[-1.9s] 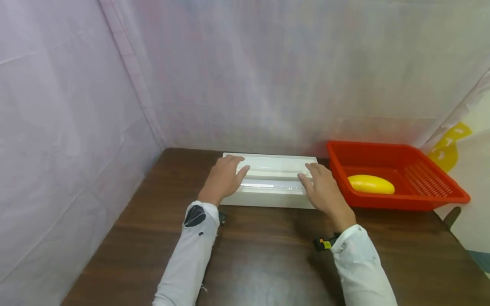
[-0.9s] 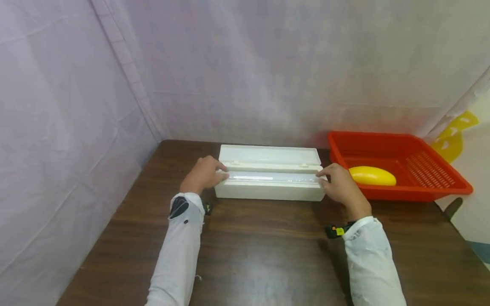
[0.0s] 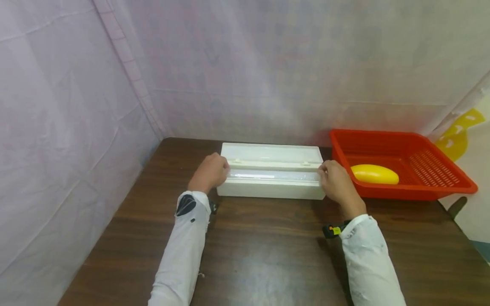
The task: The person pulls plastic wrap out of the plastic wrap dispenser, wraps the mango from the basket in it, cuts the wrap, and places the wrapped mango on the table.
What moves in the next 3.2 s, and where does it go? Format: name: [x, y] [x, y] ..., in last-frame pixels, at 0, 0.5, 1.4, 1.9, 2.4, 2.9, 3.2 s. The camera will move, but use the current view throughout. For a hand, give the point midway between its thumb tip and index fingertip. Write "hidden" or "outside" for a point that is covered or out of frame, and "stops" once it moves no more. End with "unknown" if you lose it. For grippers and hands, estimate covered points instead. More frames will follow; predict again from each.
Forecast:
clear plastic wrap sheet: [273, 176] [274, 177] [275, 171] [275, 170] [276, 169] [276, 165] [276, 164]
left hand: [227, 170] [232, 177] [230, 163] [233, 162] [231, 162] [230, 153] [229, 148]
right hand: [316, 172] [318, 166] [319, 162] [316, 161] [317, 163] [319, 161] [322, 157]

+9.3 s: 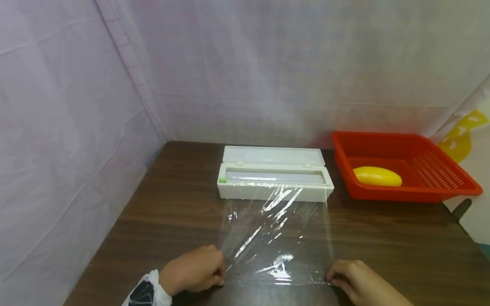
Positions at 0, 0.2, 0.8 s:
left hand: [221, 284] [221, 284] [221, 249]
right hand: [326, 281] [328, 285] [342, 267]

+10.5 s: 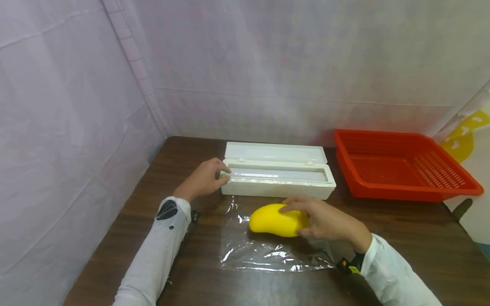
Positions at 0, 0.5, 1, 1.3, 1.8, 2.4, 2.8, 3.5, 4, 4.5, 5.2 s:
left hand: [229, 176] [229, 176] [228, 176] [229, 177] [235, 174] [281, 218] [284, 227] [280, 225] stops
right hand: [286, 222] [284, 225] [283, 223] [283, 223] [282, 222] [310, 230] [322, 255] [320, 263] [320, 256] [307, 230] [291, 217]

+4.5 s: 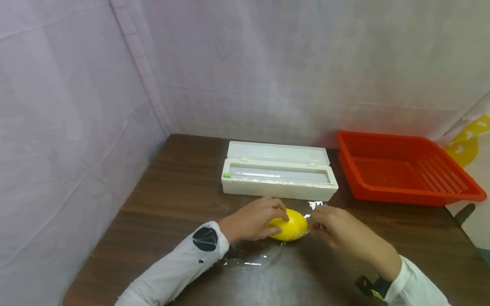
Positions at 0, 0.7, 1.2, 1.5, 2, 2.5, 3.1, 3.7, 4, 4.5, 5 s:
clear plastic wrap sheet: [273, 242] [270, 242] [268, 243] [267, 242] [262, 238] [261, 235] [260, 234] [263, 233] [269, 232] [274, 231] [276, 231]
left hand: [281, 225] [281, 225] [282, 224] [280, 222] [239, 242] [226, 259] [227, 260] [232, 248] [242, 240] [267, 220] [274, 214]
right hand: [308, 231] [292, 217] [290, 219] [290, 221] [288, 221] [288, 220] [287, 221] [283, 218] stops

